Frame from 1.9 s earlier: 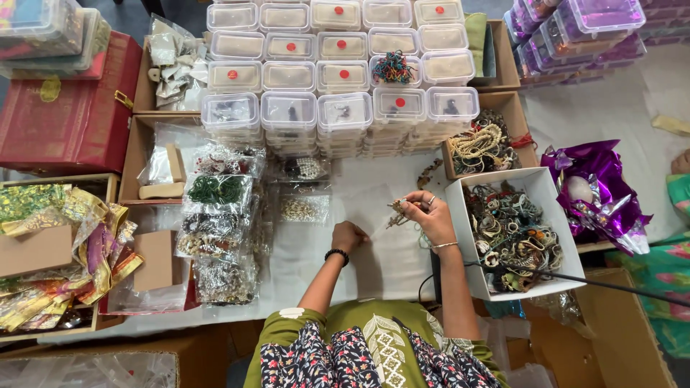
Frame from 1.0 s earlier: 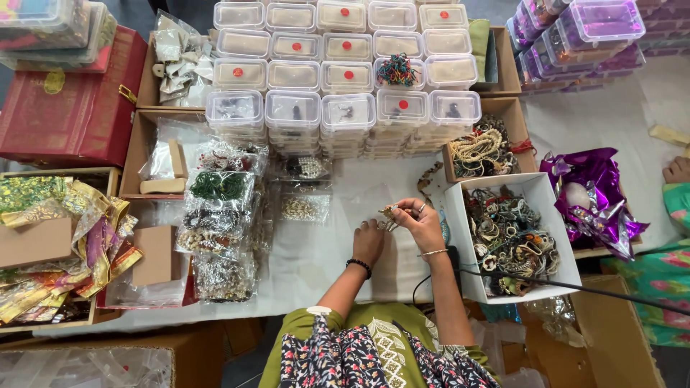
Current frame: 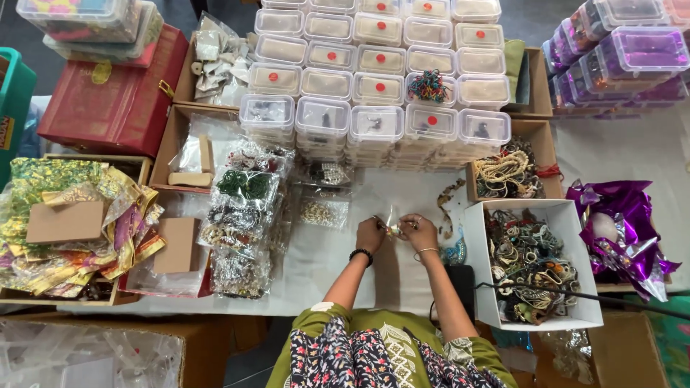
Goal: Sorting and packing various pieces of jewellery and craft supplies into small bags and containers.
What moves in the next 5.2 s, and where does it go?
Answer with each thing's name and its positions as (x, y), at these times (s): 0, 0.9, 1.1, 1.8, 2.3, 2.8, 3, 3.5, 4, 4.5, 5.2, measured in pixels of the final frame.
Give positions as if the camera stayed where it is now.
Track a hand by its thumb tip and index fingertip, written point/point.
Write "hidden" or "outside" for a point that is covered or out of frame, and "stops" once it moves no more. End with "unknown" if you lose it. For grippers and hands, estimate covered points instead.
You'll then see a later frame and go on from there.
multicoloured beaded necklace: (391, 230) (389, 232) (387, 231) (384, 213) (388, 206) (382, 208) (382, 208) (391, 212) (381, 212) (401, 193) (385, 196)
small clear plastic bag: (388, 219) (387, 213) (384, 209) (377, 201) (383, 197) (381, 203) (378, 208) (392, 211) (390, 208) (406, 193) (397, 192)
left hand: (383, 226)/(383, 225) (385, 224)/(383, 215) (382, 225)/(382, 214) (381, 224)/(380, 213) (377, 223)/(375, 220) (367, 226)/(370, 231) (370, 227)/(374, 232) (364, 218)/(359, 222) (366, 205)/(362, 208) (375, 191)/(369, 195) (372, 184)/(368, 188)
right hand: (401, 223)/(402, 220) (391, 225)/(391, 216) (391, 226)/(392, 212) (380, 247)/(382, 222) (377, 241)/(376, 216) (404, 233)/(396, 210) (411, 221)/(396, 199) (419, 203)/(414, 197) (419, 209)/(426, 200) (421, 213)/(417, 203) (421, 206)/(426, 197)

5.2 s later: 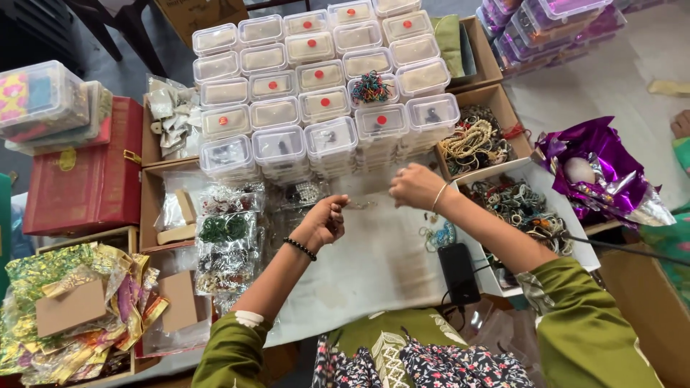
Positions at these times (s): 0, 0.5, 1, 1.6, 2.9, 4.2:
multicoloured beaded necklace: (361, 205) (364, 206) (355, 208) (355, 208) (359, 215) (371, 239)
small clear plastic bag: (367, 202) (368, 199) (357, 222) (357, 222) (362, 228) (371, 240)
left hand: (347, 196)/(344, 201) (345, 187)/(345, 190) (353, 250)/(346, 259) (350, 261)/(349, 270) (340, 236)/(342, 242) (349, 260)/(348, 252)
right hand: (399, 204)/(401, 194) (398, 190)/(400, 178) (411, 241)/(391, 232) (408, 263)/(386, 252) (390, 215)/(392, 218) (404, 249)/(398, 240)

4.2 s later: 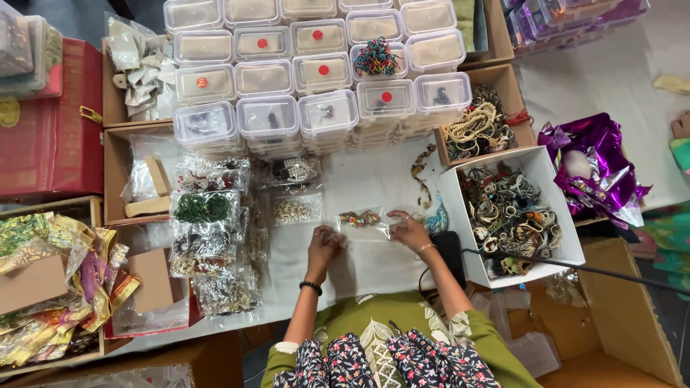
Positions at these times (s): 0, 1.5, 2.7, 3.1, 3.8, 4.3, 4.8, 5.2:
multicoloured beaded necklace: (360, 219) (359, 214) (362, 226) (362, 227) (367, 227) (359, 229) (311, 208) (293, 201)
small clear plastic bag: (361, 221) (360, 218) (362, 227) (362, 227) (366, 227) (359, 229) (311, 208) (294, 201)
left hand: (336, 239)/(334, 231) (344, 247)/(347, 234) (341, 232)/(342, 230) (339, 226)/(337, 228) (351, 243)/(341, 229) (341, 231)/(337, 230) (280, 222)/(287, 219) (277, 242)/(298, 241)
right hand: (393, 231)/(388, 221) (385, 232)/(383, 229) (386, 224)/(382, 222) (379, 216)/(381, 214) (378, 241)/(376, 222) (379, 223)/(381, 218) (333, 200)/(332, 204) (333, 196)/(330, 197)

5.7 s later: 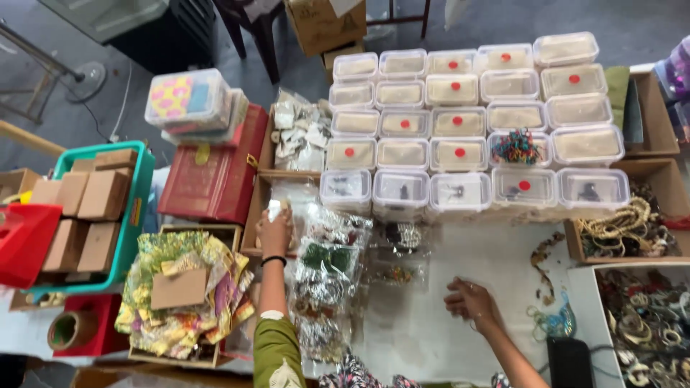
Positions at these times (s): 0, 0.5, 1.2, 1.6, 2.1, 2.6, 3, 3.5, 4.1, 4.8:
small clear plastic bag: hidden hidden hidden hidden hidden hidden (267, 199) (410, 260) (428, 278) (443, 281)
pale wooden block: (278, 220) (273, 212) (276, 217) (279, 214) (280, 221) (285, 214) (294, 219) stops
left hand: (290, 224)/(290, 209) (292, 215)/(296, 212) (282, 215)/(278, 212) (288, 214)/(285, 214) (257, 210)/(253, 207) (280, 219)/(273, 222) (276, 206)/(258, 195) (417, 301)/(410, 270) (412, 296)/(407, 293) (400, 331)/(389, 316)
right hand: (456, 279)/(449, 289) (458, 279)/(451, 291) (457, 283)/(451, 293) (453, 281)/(447, 290) (457, 281)/(450, 291) (458, 281)/(451, 292) (459, 285)/(451, 293) (437, 319)/(430, 268) (447, 292)/(448, 292) (458, 302)/(464, 302)

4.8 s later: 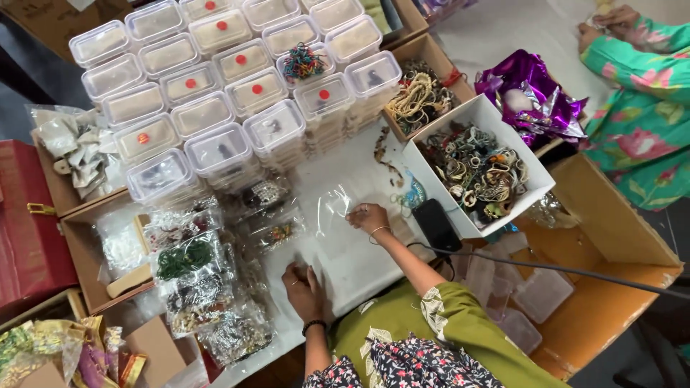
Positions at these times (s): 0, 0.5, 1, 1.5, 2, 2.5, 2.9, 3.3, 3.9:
small clear plastic bag: (332, 210) (345, 220) (335, 201) (345, 212) stops
cream pearl necklace: (413, 99) (413, 99) (413, 99) (413, 99) (418, 89) (465, 18) (443, 86) (373, 227) (391, 200)
left hand: (309, 268)/(294, 263) (348, 258)/(337, 245) (354, 246)/(347, 232) (357, 249)/(353, 227) (355, 246)/(352, 225) (347, 243)/(347, 228) (348, 231)/(345, 226) (343, 226)/(351, 222) (360, 232)/(358, 221)
right hand: (345, 217)/(351, 215) (341, 218)/(351, 220) (352, 197)/(358, 198) (436, 81)/(433, 70) (429, 79)/(428, 69) outside (439, 57)/(436, 54) (365, 266)/(355, 267) (387, 199)/(389, 201)

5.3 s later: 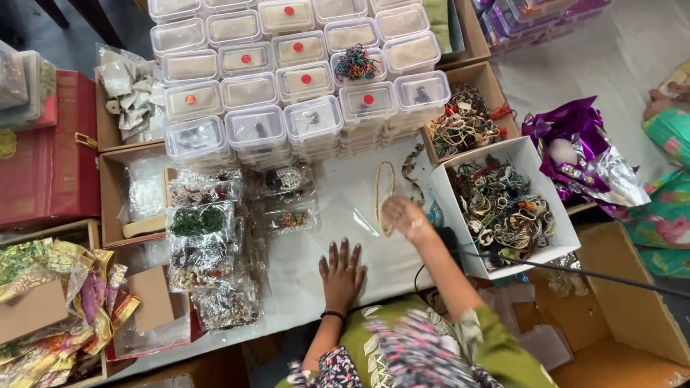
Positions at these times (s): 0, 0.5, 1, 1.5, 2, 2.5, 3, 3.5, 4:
cream pearl necklace: (384, 196) (379, 201) (390, 186) (373, 205) (368, 219) (368, 227) (407, 222) (412, 219) (410, 228)
left hand: (363, 266)/(357, 243) (357, 262)/(353, 247) (359, 247)/(362, 236) (344, 209)/(349, 205) (375, 234)/(375, 215) (369, 235)/(368, 221) (366, 253)/(360, 238) (359, 241)/(358, 244) (358, 230)/(354, 235)
right hand: (397, 197)/(388, 196) (382, 184)/(386, 168) (392, 172)/(389, 164) (391, 203)/(392, 185) (381, 228)/(375, 219) (375, 238)/(367, 216) (404, 225)/(407, 205) (413, 226)/(413, 208) (411, 232)/(416, 214)

